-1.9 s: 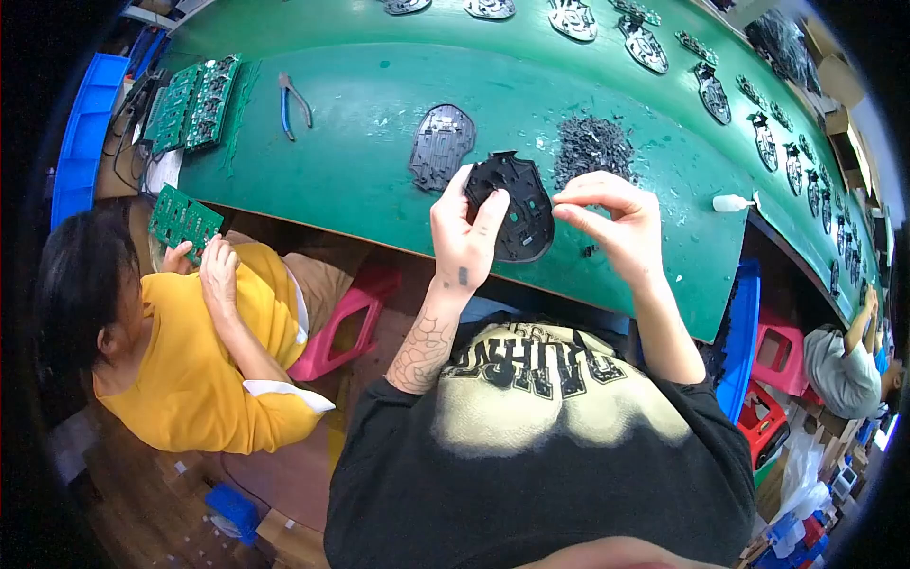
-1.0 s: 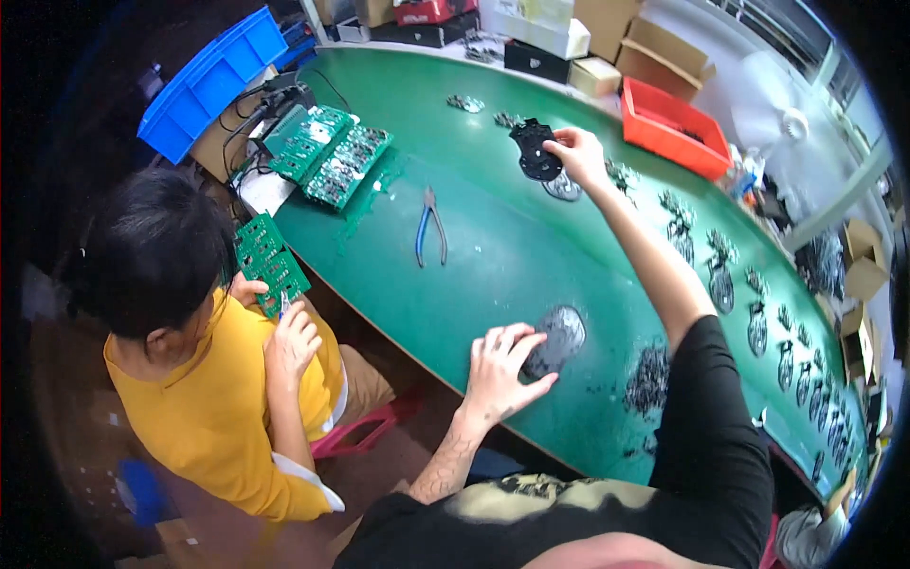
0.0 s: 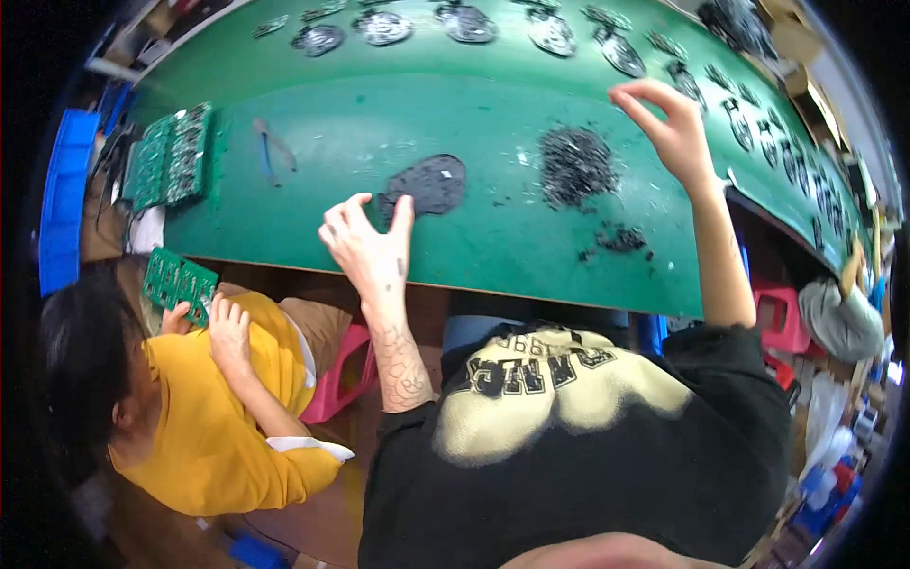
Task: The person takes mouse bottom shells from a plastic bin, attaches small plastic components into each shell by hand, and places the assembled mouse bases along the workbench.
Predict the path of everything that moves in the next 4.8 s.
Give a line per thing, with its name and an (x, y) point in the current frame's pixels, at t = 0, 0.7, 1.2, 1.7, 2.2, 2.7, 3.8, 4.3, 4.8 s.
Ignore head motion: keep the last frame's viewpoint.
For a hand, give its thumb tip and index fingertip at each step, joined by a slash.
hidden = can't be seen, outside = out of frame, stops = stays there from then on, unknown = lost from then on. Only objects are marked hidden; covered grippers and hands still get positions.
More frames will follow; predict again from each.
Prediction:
black mouse bottom shell: (424, 188) (430, 229) (454, 231) (411, 223) (314, 101) (296, 47) (279, 75) stops
left hand: (404, 204)/(363, 197) (400, 214)/(379, 204) (434, 211)/(418, 195) (399, 206)/(380, 192) (313, 196)/(294, 185) (327, 193)/(310, 183) (522, 474)/(530, 485) (491, 440)/(499, 450) (456, 445)/(467, 452)
right hand: (621, 100)/(618, 94) (607, 221)/(605, 213) (537, 208)/(513, 187) (446, 215)/(432, 202) (317, 87)/(316, 82) (297, 40)/(311, 25) (324, 177)/(279, 169) (332, 171)/(284, 166) (342, 169)/(292, 165)

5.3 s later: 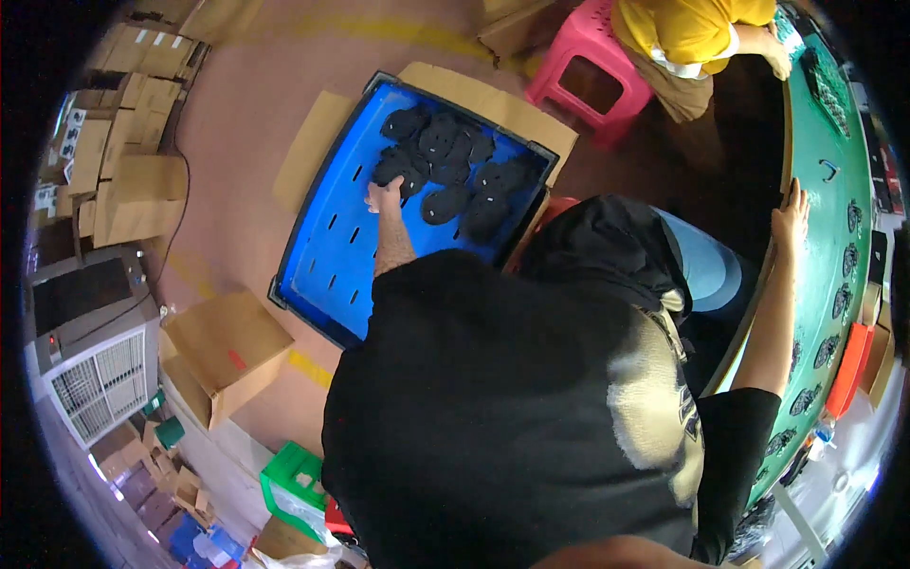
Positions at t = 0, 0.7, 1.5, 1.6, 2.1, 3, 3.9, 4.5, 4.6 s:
stack of black mouse shells: (415, 159) (454, 149) (472, 161) (475, 164) (460, 144) (412, 143) (708, 127) (780, 228) (778, 227)
left hand: (402, 177)/(374, 182) (437, 153)/(425, 155) (451, 149)/(447, 149) (451, 145)/(450, 144) (452, 127)/(433, 130) (395, 136)/(372, 137) (729, 100)/(710, 60) (807, 234)/(804, 215) (805, 231)/(801, 210)

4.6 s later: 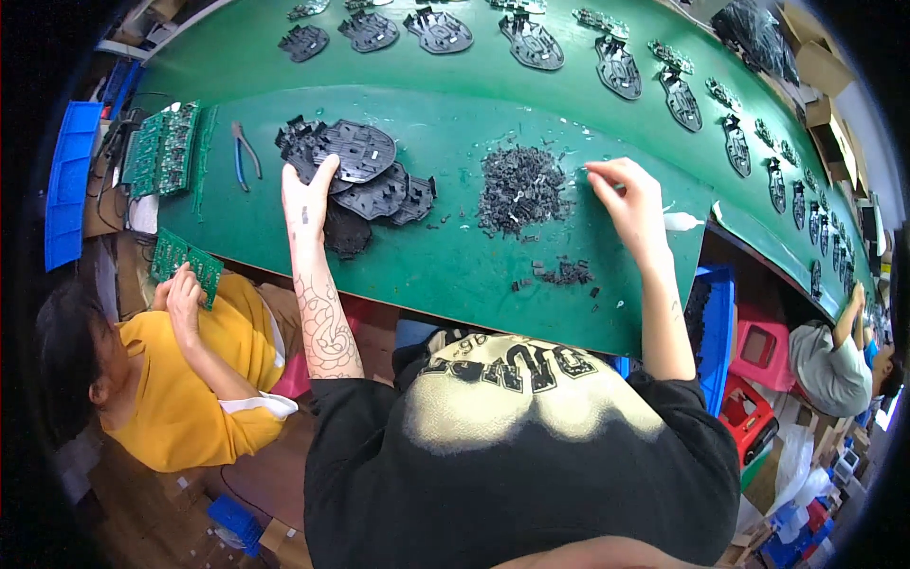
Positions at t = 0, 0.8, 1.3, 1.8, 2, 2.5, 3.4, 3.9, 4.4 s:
blue plastic bin of mouse shells: (707, 330) (707, 330) (707, 330) (707, 330) (707, 330) (707, 330) (703, 352) (713, 322) (713, 322)
left hand: (334, 156)/(315, 154) (374, 206)/(369, 179) (387, 225)/(399, 206) (536, 330)/(549, 332) (541, 343)/(553, 345) (551, 365)/(567, 375) (616, 353)/(640, 359) (641, 334)/(666, 341) (658, 351)/(668, 349)
right hand: (594, 178)/(592, 167) (661, 296)/(657, 274) (654, 318)/(656, 305) (647, 405)/(657, 403) (593, 473)/(598, 482) (625, 427)/(618, 418) (666, 371)/(656, 362) (619, 366)/(617, 370) (574, 301)/(562, 305)

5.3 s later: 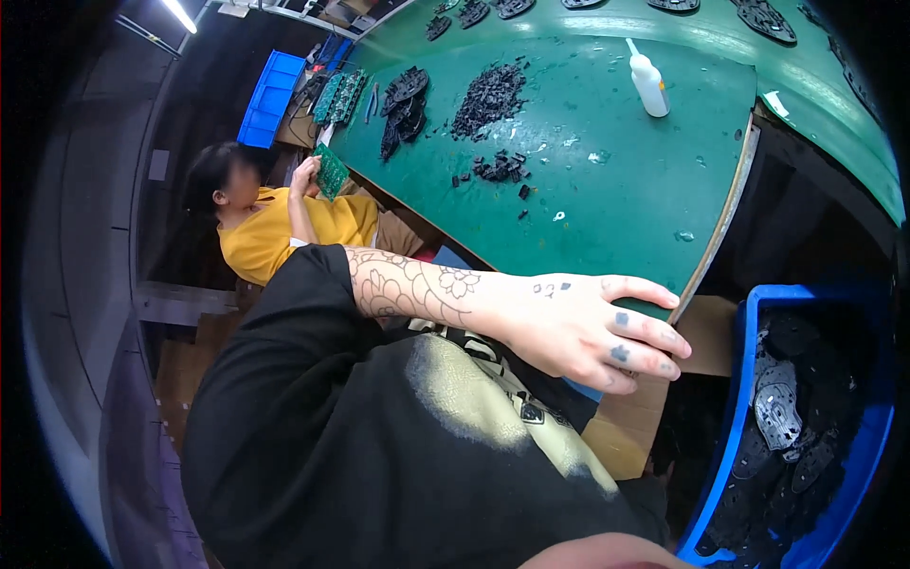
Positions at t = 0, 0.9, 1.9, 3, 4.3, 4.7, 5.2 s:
bunch of black mouse shells: hidden hidden hidden hidden (508, 292) (493, 316) (493, 316)
left hand: (612, 375)/(627, 381) (583, 357)/(615, 375) (554, 313)/(579, 347) (579, 314)/(599, 346) (483, 270)/(494, 230) (468, 229)/(485, 211) (438, 176)/(461, 177)

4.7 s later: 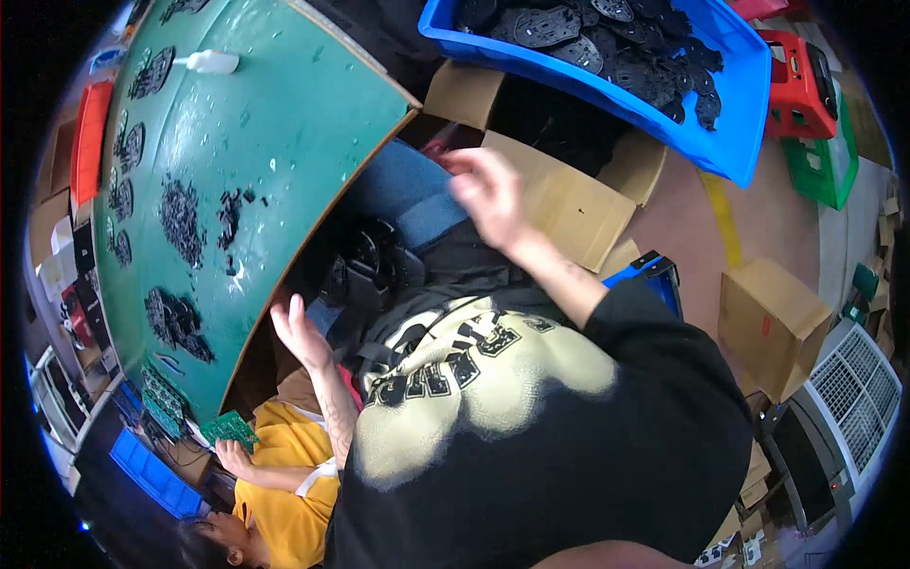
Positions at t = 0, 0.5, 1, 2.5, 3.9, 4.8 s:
blue plastic bin of mouse shells: (611, 60) (611, 60) (611, 60) (611, 60) (602, 40) (484, 131)
handful of black mouse shells: hidden hidden hidden (533, 195) (315, 337) (315, 337)
left hand: (288, 298)/(280, 278) (231, 310)/(242, 291) (229, 325)/(237, 302) (269, 311)/(277, 286) (307, 306)/(296, 277) (333, 279)/(310, 263)
right hand: (453, 189)/(457, 159) (558, 144)/(528, 109) (557, 153)/(528, 143) (569, 200)/(545, 170) (606, 109)/(606, 91) (375, 147)/(372, 139)

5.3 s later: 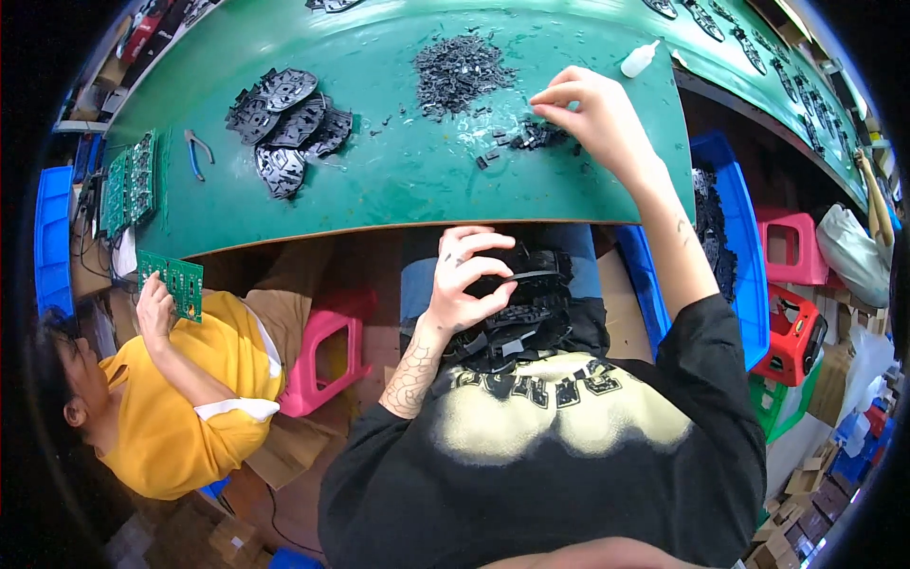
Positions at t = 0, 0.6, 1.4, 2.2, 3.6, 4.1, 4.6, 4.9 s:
black mouse bottom shell: (515, 270) (512, 227) (524, 203) (741, 251) hidden hidden hidden hidden
black mouse bottom shell: hidden hidden hidden hidden (441, 332) (456, 300) (492, 228) (501, 228)
left hand: (506, 282)/(502, 272) (495, 255)/(479, 212) (521, 243)/(511, 204) (485, 328)/(485, 280) (410, 293)/(470, 243) (442, 286)/(459, 265) (463, 201)/(480, 196) (471, 199)/(485, 192)
right hand: (543, 107)/(544, 100) (598, 182)/(590, 170) (554, 243)/(555, 230) (736, 268)/(733, 259) (500, 111)/(498, 100) (579, 212)/(577, 201) (532, 270)/(534, 253) (534, 272)/(537, 256)

